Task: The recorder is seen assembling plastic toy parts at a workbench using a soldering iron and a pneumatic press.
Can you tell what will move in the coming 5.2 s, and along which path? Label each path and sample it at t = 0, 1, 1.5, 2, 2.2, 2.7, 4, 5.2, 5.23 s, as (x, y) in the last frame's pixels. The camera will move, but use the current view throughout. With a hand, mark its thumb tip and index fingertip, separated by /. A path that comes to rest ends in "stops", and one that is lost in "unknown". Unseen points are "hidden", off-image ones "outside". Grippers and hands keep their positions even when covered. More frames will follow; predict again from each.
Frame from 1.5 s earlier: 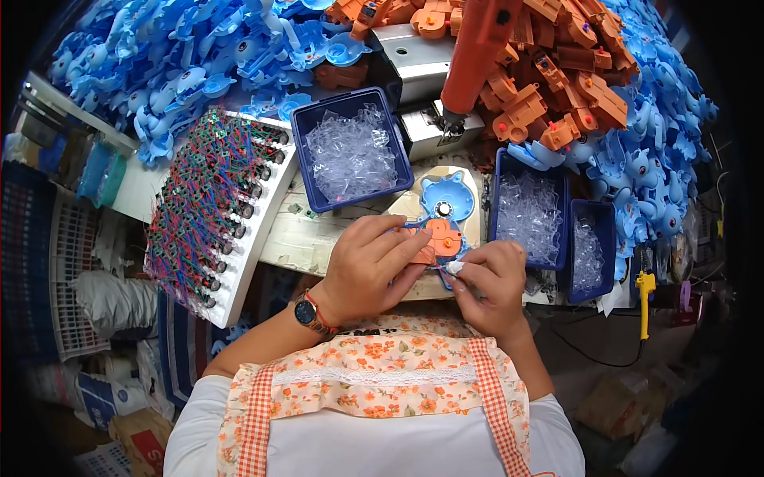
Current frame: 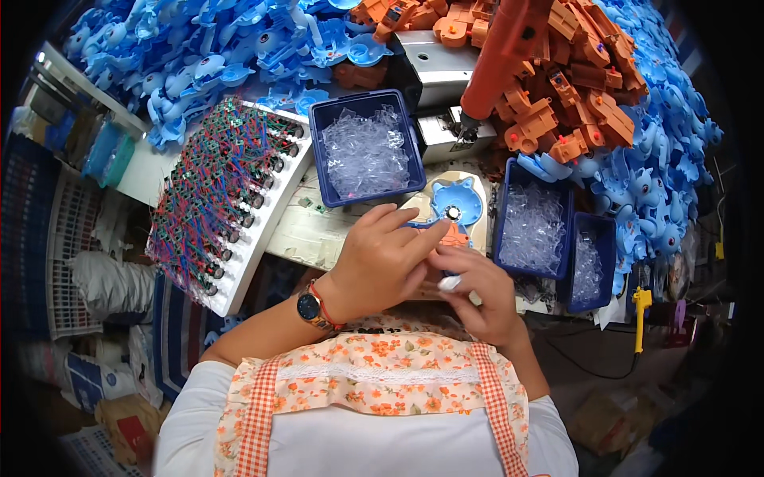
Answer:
left hand: (427, 255)/(444, 223) (420, 255)/(426, 249) (408, 260)/(417, 249) (417, 273)/(427, 261) (429, 278)/(450, 258) (430, 281)/(449, 259) (431, 283)/(448, 265) (432, 274)/(447, 257) (429, 273)/(443, 258)
right hand: (442, 294)/(452, 289) (464, 281)/(473, 278) (465, 269)/(473, 265) (471, 271)/(476, 267) (471, 268)/(478, 264) (474, 273)/(480, 267) (475, 257)/(479, 250) (461, 280)/(470, 269) (460, 281)/(470, 270)

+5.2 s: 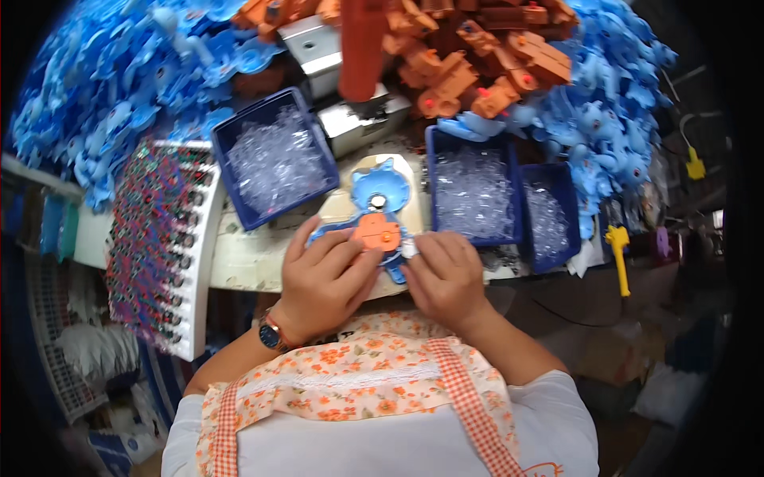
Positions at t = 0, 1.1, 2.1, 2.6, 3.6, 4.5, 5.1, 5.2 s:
blue pony shell half with eye: hidden hidden hidden hidden hidden (624, 159) (606, 171) (591, 180)
small clear plastic piece: hidden (554, 211) (420, 247) (414, 244) hidden hidden hidden hidden
left hand: (370, 271)/(378, 253) (355, 276)/(359, 261) (370, 269)/(374, 254) (375, 272)/(375, 256) (337, 275)/(357, 243) (339, 275)/(350, 251) (349, 275)/(365, 237) (361, 280)/(379, 235)
right hand: (407, 270)/(413, 257) (550, 215)/(559, 208) (429, 261)/(424, 233) (425, 261)/(414, 221) (595, 193)/(594, 183) (607, 180)/(613, 174) (603, 201)/(609, 210) (586, 213)/(596, 222)

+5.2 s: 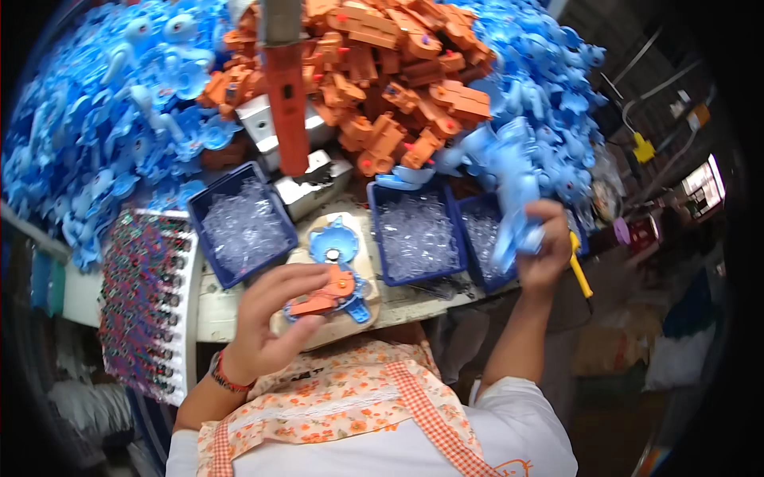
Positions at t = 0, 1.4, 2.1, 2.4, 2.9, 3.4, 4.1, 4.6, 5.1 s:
blue pony shell half with eye: (516, 196) (215, 258) (271, 278) (283, 284) (287, 289) (293, 277) (283, 284) (314, 276) (316, 277)
small clear plastic insert: hidden hidden (305, 291) (289, 310) hidden hidden hidden hidden hidden
left hand: (318, 319)/(326, 281) (219, 287)/(227, 276) (279, 311)/(276, 288) (289, 318)/(278, 295) (296, 328)/(284, 302) (278, 298)/(275, 278) (331, 321)/(315, 313) (309, 344)/(302, 317) (309, 325)/(291, 277)
right hand: (517, 226)/(529, 231) (505, 235)/(513, 214) (319, 299)/(318, 288) (304, 313)/(297, 307) (302, 313)/(299, 309) (322, 280)/(308, 241) (324, 287)/(302, 267) (359, 297)/(346, 292) (363, 327)/(348, 290)

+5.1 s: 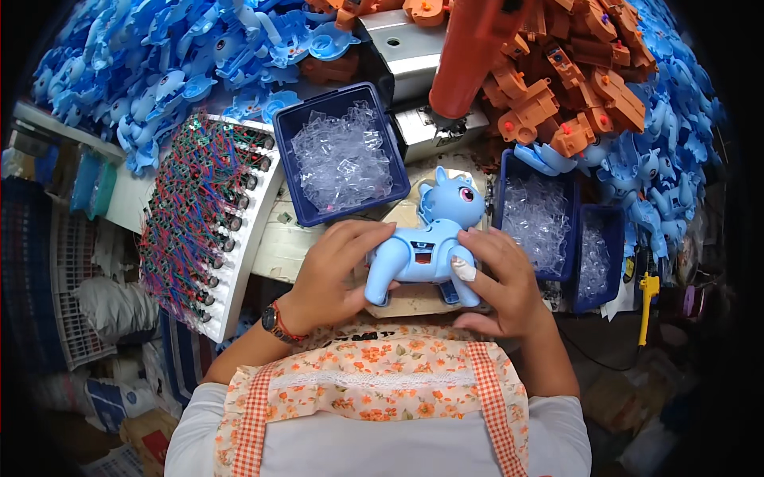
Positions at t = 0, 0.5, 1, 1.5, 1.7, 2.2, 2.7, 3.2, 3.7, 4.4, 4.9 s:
orange electric screwdriver: (474, 52) (474, 52) (474, 52) (474, 52) (477, 27) (519, 54) (515, 71) (503, 68) (505, 76) (507, 92) (553, 81)
left hand: (396, 291)/(395, 232) (377, 287)/(386, 240) (394, 264)/(413, 222) (444, 222)/(446, 184) (447, 226)/(449, 185) (449, 230)/(447, 188) stops
right hand: (453, 311)/(455, 267) (431, 314)/(447, 255) (430, 306)/(449, 257) (465, 116)/(514, 34) (419, 30)/outside (483, 45)/(508, 23) (454, 70)/(470, 70) (437, 71)/(456, 70) (437, 79)/(457, 78) (450, 93)/(464, 90) (504, 73)/(501, 66)

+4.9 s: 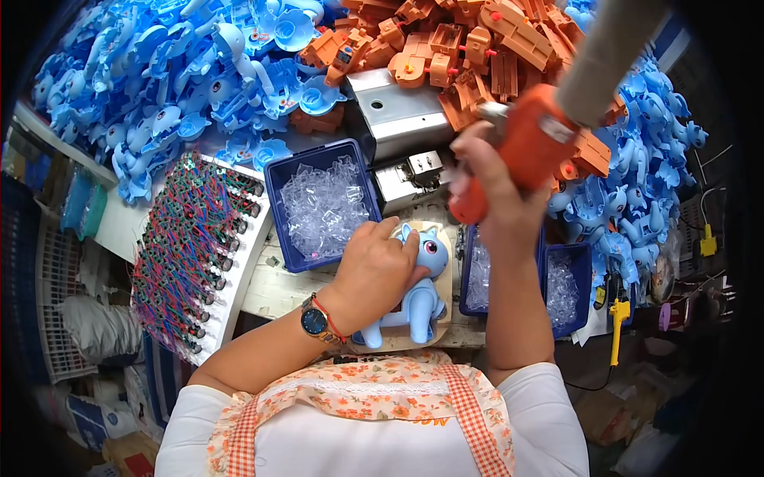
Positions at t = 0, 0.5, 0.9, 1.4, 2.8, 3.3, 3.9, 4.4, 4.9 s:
orange electric screwdriver: (517, 153) (523, 213) (528, 187) (545, 183) (512, 148) (545, 297) (542, 321) (518, 325) (518, 157)
left hand: (422, 272)/(416, 236) (425, 273)/(421, 234) (421, 270)/(421, 236) (349, 319)/(368, 285) (364, 320)/(369, 285) stops
right hand: (475, 145)/(473, 135) (473, 215)/(479, 182) (477, 191)/(480, 150) (517, 168)/(508, 133) (475, 120)/(478, 110) (520, 325)/(523, 225) (504, 352)/(492, 278) (467, 353)/(471, 296) (476, 127)/(481, 116)

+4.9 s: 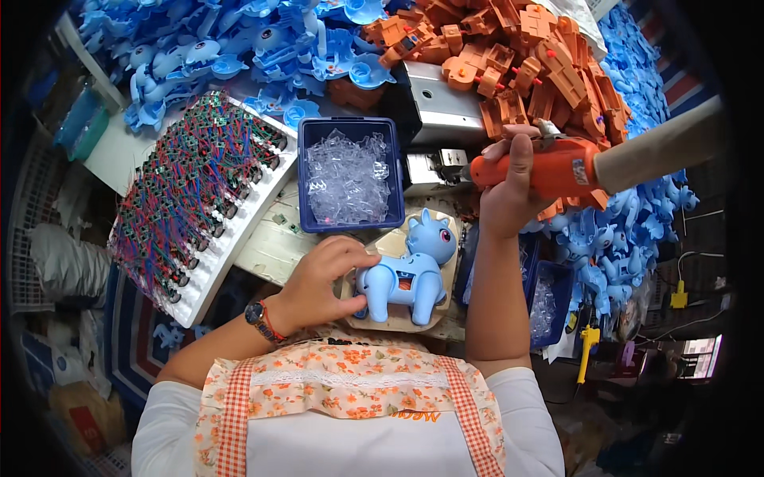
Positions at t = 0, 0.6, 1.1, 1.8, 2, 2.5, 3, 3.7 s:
orange electric screwdriver: (537, 169) (487, 197) (472, 204) (548, 191) (495, 224) (458, 261) (519, 139) (487, 102)
left hand: (361, 295)/(378, 260) (365, 296)/(378, 246) (364, 295)/(380, 250) (382, 321)/(388, 254) (388, 321)/(389, 254) (387, 318)/(389, 255) (324, 191)/(327, 190) (375, 229)/(384, 224)
right hand: (517, 132)/(520, 126) (423, 217)/(424, 139) (442, 218)/(426, 160) (562, 164)/(529, 116) (472, 256)/(431, 165) (379, 313)/(400, 223) (495, 155)/(509, 129) (501, 270)/(501, 256)

